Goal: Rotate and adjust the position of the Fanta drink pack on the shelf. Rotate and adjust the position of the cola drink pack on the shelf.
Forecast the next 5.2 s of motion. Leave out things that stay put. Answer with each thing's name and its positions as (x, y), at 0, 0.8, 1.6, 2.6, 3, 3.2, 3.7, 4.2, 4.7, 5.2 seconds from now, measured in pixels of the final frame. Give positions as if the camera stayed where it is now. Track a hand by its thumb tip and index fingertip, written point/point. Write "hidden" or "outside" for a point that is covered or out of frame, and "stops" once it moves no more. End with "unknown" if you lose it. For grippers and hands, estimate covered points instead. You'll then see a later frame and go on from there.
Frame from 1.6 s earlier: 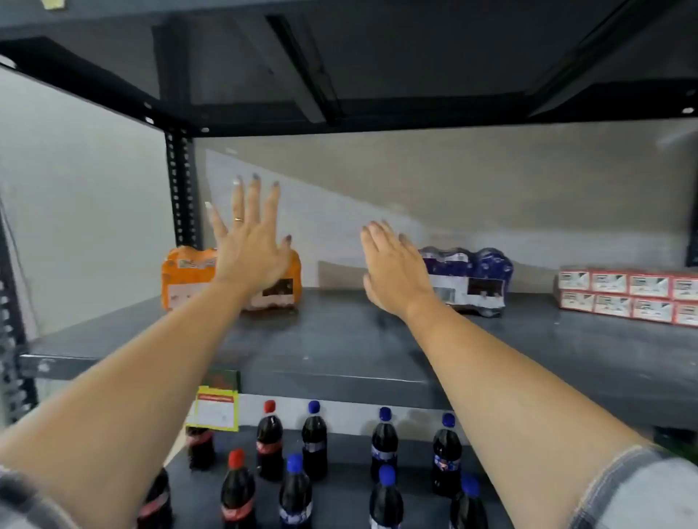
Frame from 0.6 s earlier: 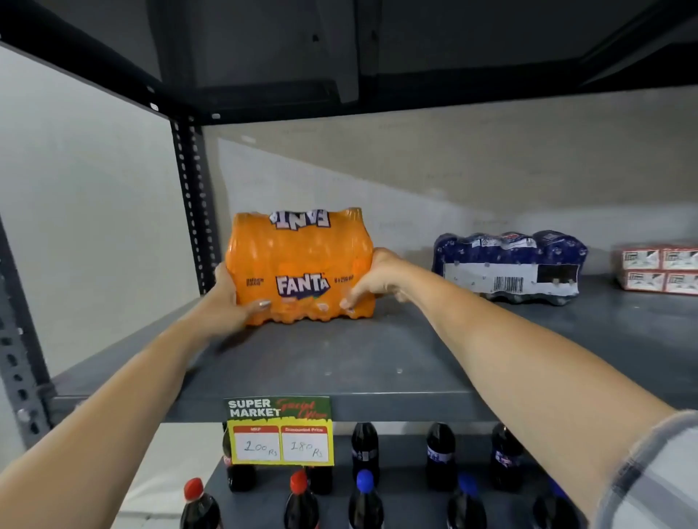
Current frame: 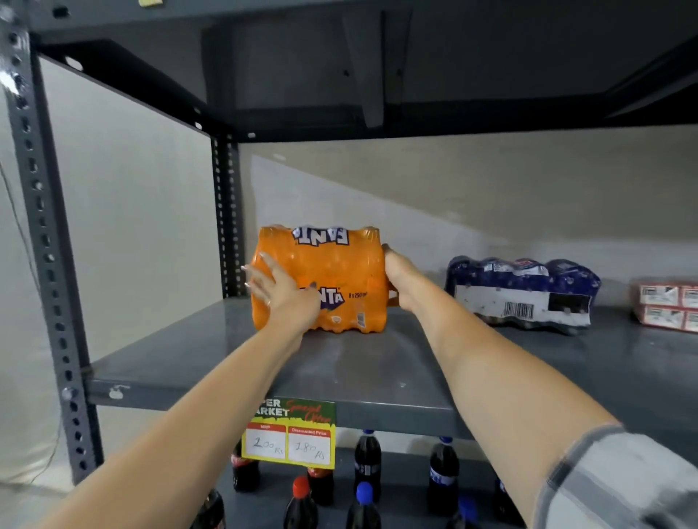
orange Fanta bottle pack: (321, 277) (337, 286) (321, 283) (316, 278) (313, 290) (312, 297) (314, 299) (300, 300) stops
blue Thums Up cola pack: (523, 293) (523, 293) (523, 293) (523, 293) (523, 293) (523, 293) (523, 293) (523, 293) (514, 296) (517, 280)
left hand: (311, 281)/(261, 251) (348, 239)/(321, 229) (296, 224)/(310, 242) (293, 256)/(287, 256) (278, 260)/(271, 260) (272, 268)/(263, 269) (258, 260)/(219, 246) (513, 226)/(505, 192) (496, 254)/(493, 272) (493, 313)/(464, 293)
right hand: (377, 241)/(365, 262) (344, 244)/(330, 262) (360, 233)/(352, 253) (331, 274)/(358, 265) (332, 290)/(368, 266) (341, 301)/(375, 270) (374, 281)/(415, 256) (593, 252)/(590, 252) (549, 271)/(550, 275) (573, 298)/(573, 269)

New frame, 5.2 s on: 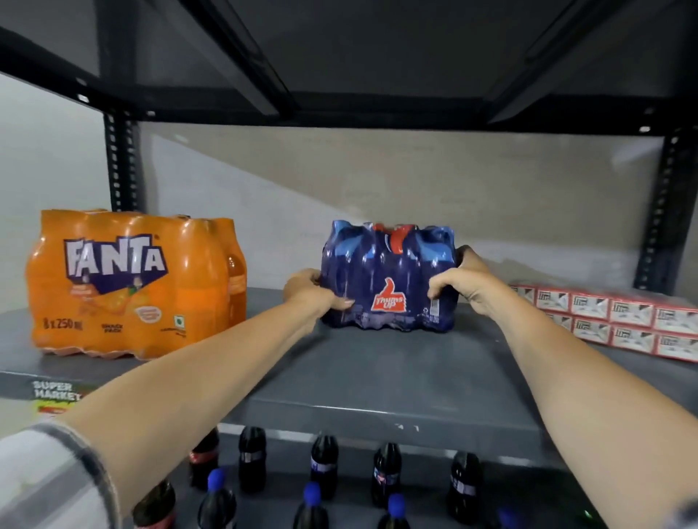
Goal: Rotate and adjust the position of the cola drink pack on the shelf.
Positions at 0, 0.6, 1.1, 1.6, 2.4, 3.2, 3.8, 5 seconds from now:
blue Thums Up cola pack: (389, 276) (390, 277) (405, 290) (403, 288) (382, 281) (384, 277) (380, 291) (350, 295)
left hand: (354, 306)/(335, 286) (372, 267)/(331, 263) (360, 230)/(328, 237) (419, 233)/(400, 242) (329, 230)/(337, 243) (342, 222)/(352, 257) (319, 231)/(332, 262) (560, 285)/(538, 263)
right hand: (429, 295)/(440, 267) (454, 254)/(436, 260) (463, 226)/(452, 244) (409, 234)/(401, 249) (430, 233)/(439, 252) (449, 226)/(408, 261) (412, 259)/(413, 271) (686, 283)/(692, 301)

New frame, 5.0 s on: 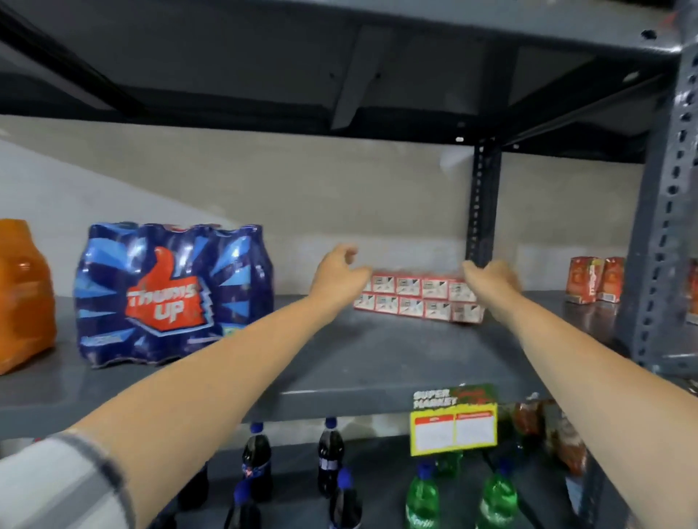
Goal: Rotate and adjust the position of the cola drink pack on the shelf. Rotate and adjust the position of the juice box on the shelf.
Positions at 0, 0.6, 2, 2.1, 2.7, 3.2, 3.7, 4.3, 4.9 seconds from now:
red Maaza juice box pack: (419, 296) (411, 284) (420, 297) (415, 298) (409, 305) (392, 297) (397, 290) (404, 295) (421, 315)
left hand: (369, 269)/(358, 252) (374, 274)/(353, 276) (390, 255)/(385, 286) (384, 264)/(374, 283) (427, 252)/(418, 271) (373, 264)/(378, 279) (374, 266)/(345, 278) (334, 257)/(358, 285) (324, 261)/(341, 301)
right hand: (461, 261)/(477, 275) (448, 276)/(448, 274) (489, 242)/(451, 273) (468, 255)/(441, 277) (409, 250)/(403, 266) (418, 248)/(424, 260) (435, 260)/(453, 269) (455, 255)/(434, 281) (484, 265)/(463, 289)

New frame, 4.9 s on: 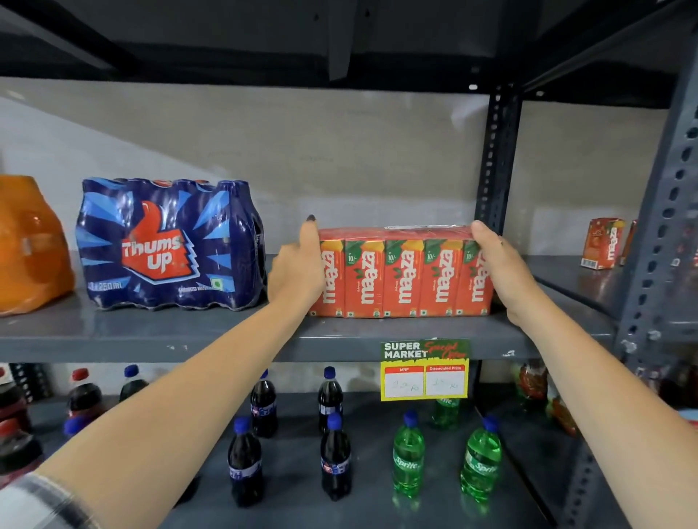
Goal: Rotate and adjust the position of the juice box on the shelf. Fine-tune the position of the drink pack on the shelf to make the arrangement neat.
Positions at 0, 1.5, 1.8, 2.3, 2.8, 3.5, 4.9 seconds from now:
orange Fanta bottle pack: (33, 244) (33, 244) (33, 244) (33, 244) (33, 244) (33, 244) outside
blue Thums Up cola pack: (169, 244) (169, 244) (169, 244) (178, 248) (185, 251) (205, 249) (205, 249)
red Maaza juice box pack: (400, 272) (386, 274) stops
left hand: (304, 216)/(324, 257) (121, 250)/(104, 219) (121, 232)/(78, 215) (112, 238)/(107, 243) (115, 244)/(107, 247) outside outside
right hand: (470, 221)/(451, 247) (394, 229)/(390, 213) (165, 283)/(252, 232) (212, 303)/(250, 252) (222, 303)/(258, 255) outside/(16, 244) outside/(47, 254)

